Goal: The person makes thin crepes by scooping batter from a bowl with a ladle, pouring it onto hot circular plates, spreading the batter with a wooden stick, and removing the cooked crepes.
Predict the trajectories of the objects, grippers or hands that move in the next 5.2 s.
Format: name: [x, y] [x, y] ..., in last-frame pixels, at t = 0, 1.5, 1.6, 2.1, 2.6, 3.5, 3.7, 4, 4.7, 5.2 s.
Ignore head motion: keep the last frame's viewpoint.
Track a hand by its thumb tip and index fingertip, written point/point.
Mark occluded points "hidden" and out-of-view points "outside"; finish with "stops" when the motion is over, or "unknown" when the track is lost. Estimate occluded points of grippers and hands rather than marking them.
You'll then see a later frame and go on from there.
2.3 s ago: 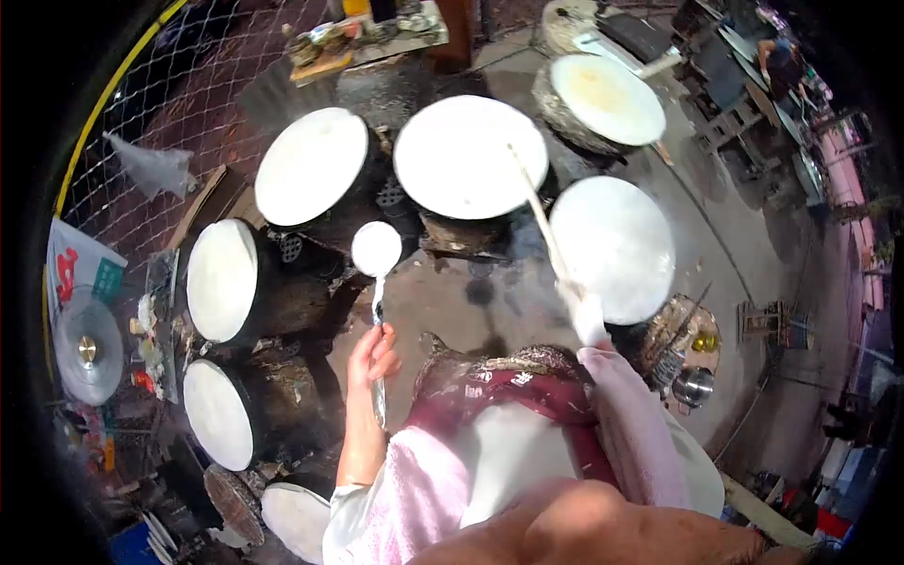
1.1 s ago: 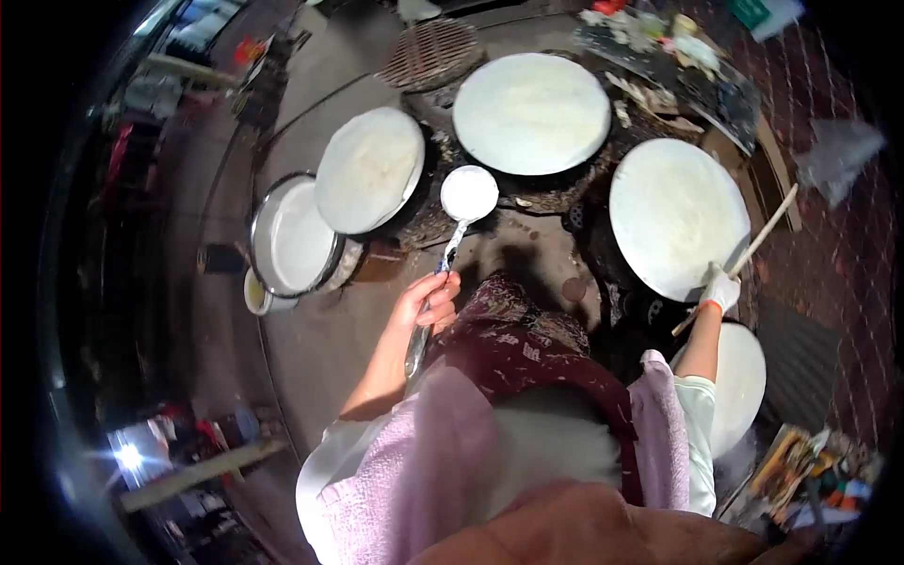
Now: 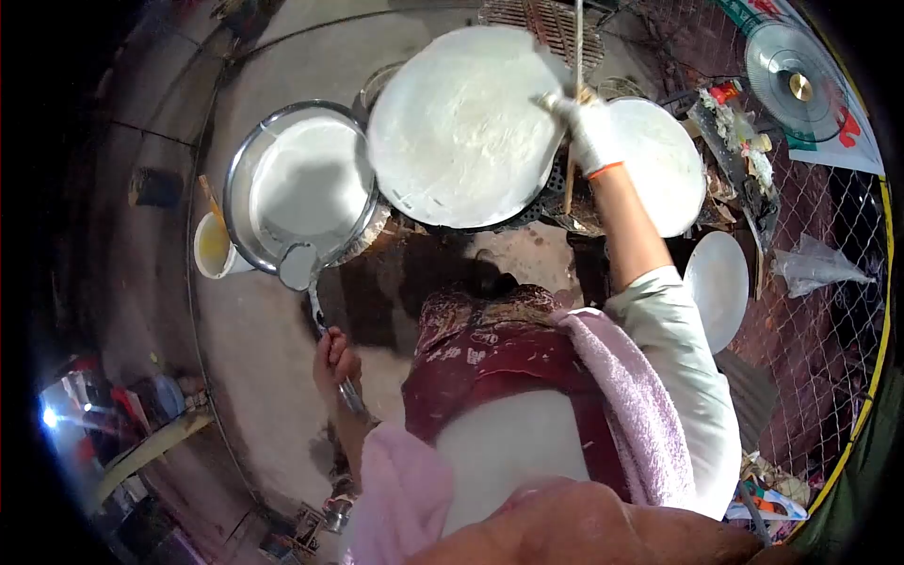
metal ladle: [312, 299] [295, 234] [300, 234] [299, 271] [277, 300] [309, 324] [312, 315] [302, 296] [352, 174] [361, 235]
wooden spreading stick: [576, 85] outside outside [484, 49] [393, 254] [457, 250] [456, 251] [422, 299] [442, 269] [386, 289]
thin round crepe: [466, 124] [535, 48] [567, 8] [548, 38] [558, 46] stops
thin round crepe: hidden [517, 51] [556, 6] hidden hidden hidden hidden hidden hidden hidden
left hand: [320, 335]/[332, 330] [301, 273]/[313, 267] [307, 275]/[318, 268] [309, 312]/[322, 302] [279, 332]/[293, 329] [319, 358]/[328, 354] [321, 350]/[332, 346] [313, 328]/[324, 326] [341, 195]/[339, 200] [355, 252]/[361, 261]
right hand: [548, 99]/[553, 95] outside outside [520, 50]/[512, 33] [455, 265]/[453, 255] [481, 243]/[482, 241] [485, 245]/[483, 239] [481, 298]/[476, 287] [447, 336]/[471, 317] [434, 350]/[446, 331]

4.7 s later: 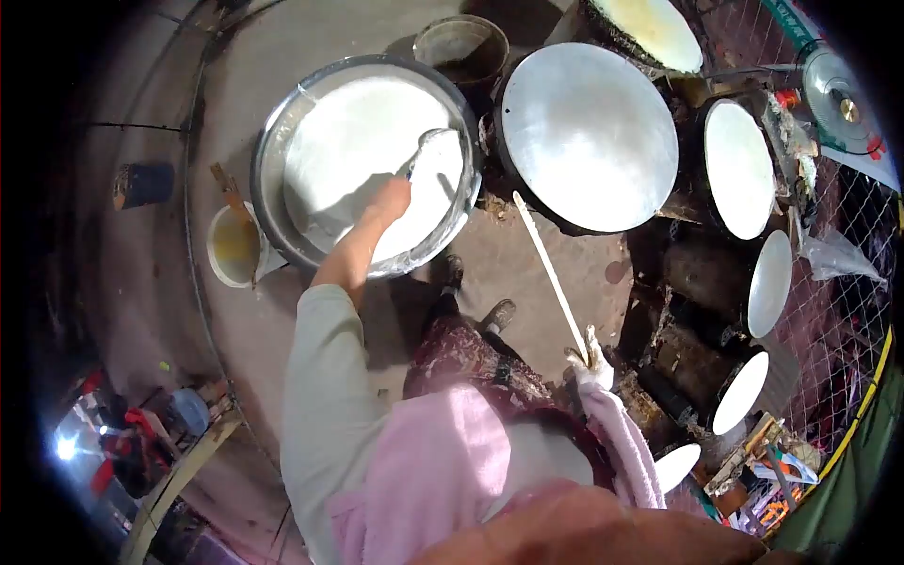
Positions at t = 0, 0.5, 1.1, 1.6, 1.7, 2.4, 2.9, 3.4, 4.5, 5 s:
metal ladle: [421, 157] [459, 246] [177, 314] [391, 29] [550, 36] [618, 88] [505, 89] [455, 142] [473, 222] [504, 130]
wooden spreading stick: [554, 280] [511, 318] [567, 265] [662, 218] [676, 212] [671, 162] [629, 166] [656, 141] [629, 146] [660, 141]
left hand: [409, 185]/[404, 191] [453, 267]/[463, 279] [230, 383]/[290, 412] [412, 114]/[423, 141] [526, 86]/[538, 119] [617, 144]/[604, 124] [507, 153]/[507, 162] [484, 206]/[485, 217] [508, 268]/[509, 279] [509, 188]/[495, 191]
right hand: [569, 357]/[589, 333] [571, 382]/[577, 358] [588, 377]/[611, 347] [633, 319]/[650, 297] [651, 306]/[663, 286] [665, 220]/[662, 211] [647, 210]/[642, 202] [678, 187]/[672, 181] [683, 171]/[670, 162] [690, 158]/[680, 150]

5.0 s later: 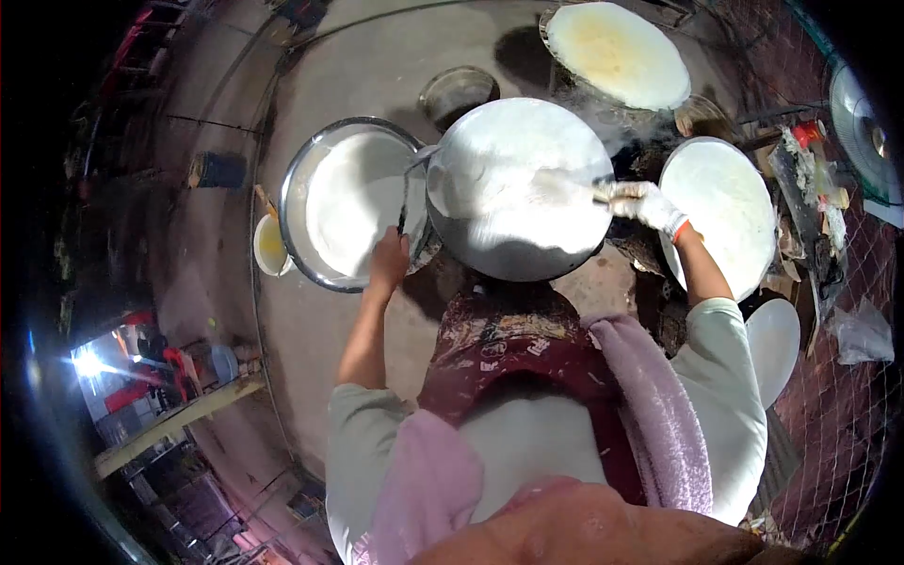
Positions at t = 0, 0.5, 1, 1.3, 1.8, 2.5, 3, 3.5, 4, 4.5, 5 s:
metal ladle: [407, 191] [458, 271] [311, 243] [300, 281] [345, 302] [380, 303] [422, 272] [536, 171] [495, 219] [697, 337] [792, 413]
wooden spreading stick: [572, 189] [553, 246] [454, 218] [491, 248] [495, 265] [584, 186] [593, 287] [596, 269] [514, 263] [651, 366] [771, 434]
left hand: [404, 236]/[397, 238] [428, 316]/[425, 311] [325, 293]/[330, 290] [320, 321]/[323, 324] [367, 339]/[370, 346] [405, 347]/[407, 352] [441, 319]/[441, 329] [530, 193]/[527, 199] [499, 233]/[503, 243] [656, 340]/[655, 363] [785, 415]/[775, 419]
right hand: [608, 206]/[602, 197] [598, 292]/[592, 285] [446, 264]/[453, 268] [477, 287]/[477, 298] [534, 308]/[544, 307] [612, 215]/[627, 202] [593, 309]/[594, 296] [579, 328]/[584, 316] [520, 311]/[519, 299] [621, 418]/[629, 401] [728, 457]/[737, 459]

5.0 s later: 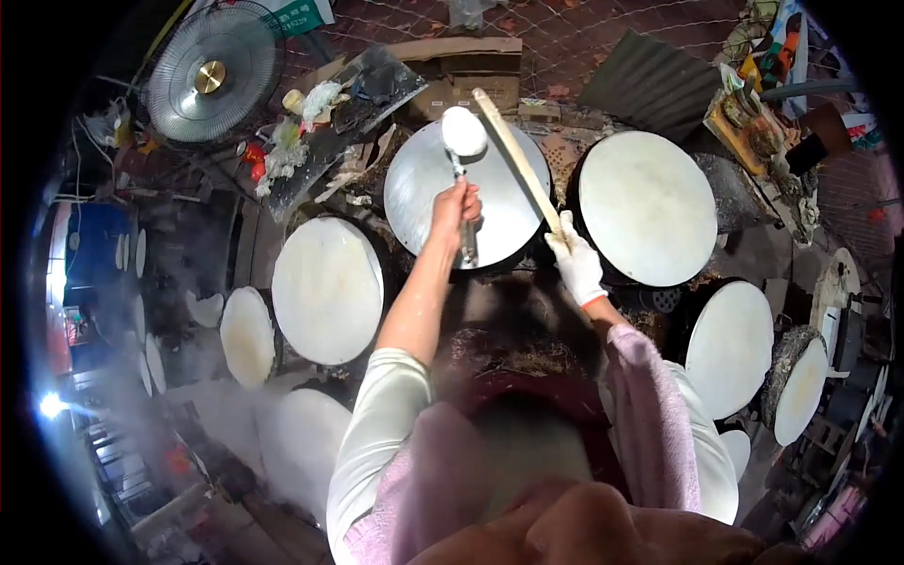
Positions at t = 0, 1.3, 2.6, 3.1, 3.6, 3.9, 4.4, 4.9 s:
metal ladle: [460, 162] [351, 232] [377, 220] [444, 276] [335, 287] [351, 295] [392, 285] [412, 278]
wooden spreading stick: [523, 167] [477, 176] [465, 149] [497, 211] [441, 233] [424, 258] [502, 218] [506, 165]
left hand: [461, 178]/[473, 192] [373, 270]/[375, 275] [391, 260]/[383, 266] [437, 333]/[429, 329] [350, 335]/[349, 332] [366, 347]/[364, 343] [419, 337]/[414, 335] [438, 333]/[433, 332]
right hand: [552, 241]/[566, 215] [524, 199]/[524, 196] [524, 163]/[518, 161] [554, 237]/[543, 237] [454, 272]/[461, 274] [467, 285]/[481, 287] [538, 253]/[551, 256] [550, 200]/[557, 184]

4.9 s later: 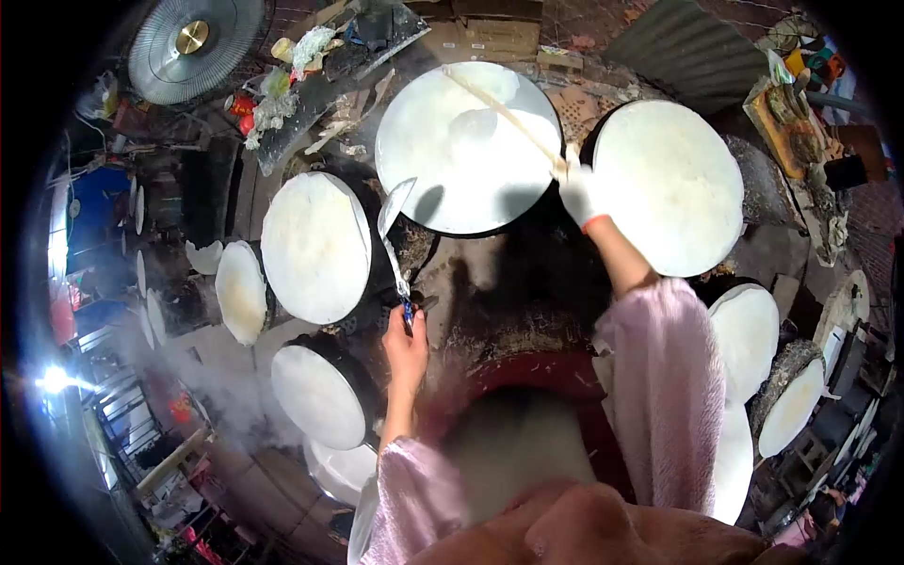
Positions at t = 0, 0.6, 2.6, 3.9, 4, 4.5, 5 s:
metal ladle: [393, 251] [390, 237] [374, 210] [739, 323] [743, 313] [741, 296] [722, 365]
wooden spreading stick: [511, 123] [557, 155] [466, 188] [782, 397] [800, 412] [837, 485] [808, 399]
thin round crepe: [743, 339] [743, 339] [743, 339] [726, 349] [742, 366] [785, 446] [800, 420]
left hand: [417, 312]/[413, 310] [417, 302]/[411, 298] [357, 230]/[354, 238] [705, 334]/[709, 348] [711, 323]/[715, 337] [712, 309]/[718, 323] [691, 395]/[697, 400]
right hand: [557, 167]/[568, 149] [561, 208]/[560, 200] [463, 272]/[467, 259] [739, 411]/[741, 411] [758, 423]/[759, 421] [825, 481]/[827, 474] [799, 422]/[802, 419]

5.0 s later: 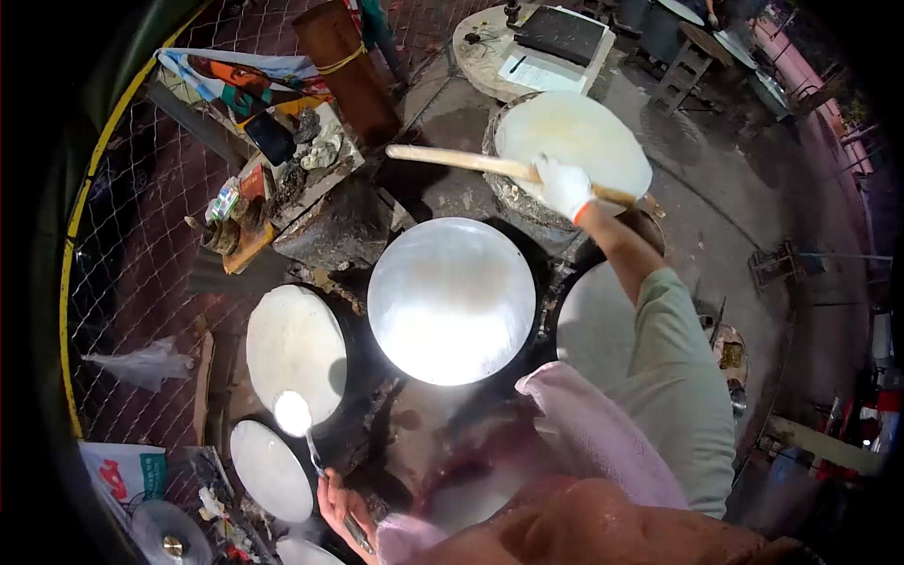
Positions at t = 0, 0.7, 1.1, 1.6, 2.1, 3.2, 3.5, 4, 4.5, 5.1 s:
metal ladle: [308, 442] [359, 563] outside outside outside outside outside [455, 359] [410, 282] [329, 323]
wooden spreading stick: [501, 168] [477, 192] [383, 556] outside outside [464, 562] [507, 485] [547, 314] [489, 301] [499, 287]
left hand: [315, 482]/[328, 473] outside outside outside outside outside outside [458, 385]/[476, 392] [426, 333]/[416, 320] [352, 374]/[351, 369]
right hand: [540, 175]/[540, 166] [540, 245]/[537, 227] [445, 554]/[427, 549] outside outside [520, 555]/[507, 542] [564, 498]/[558, 480] [573, 384]/[580, 361] [501, 364]/[504, 360] [508, 344]/[512, 335]

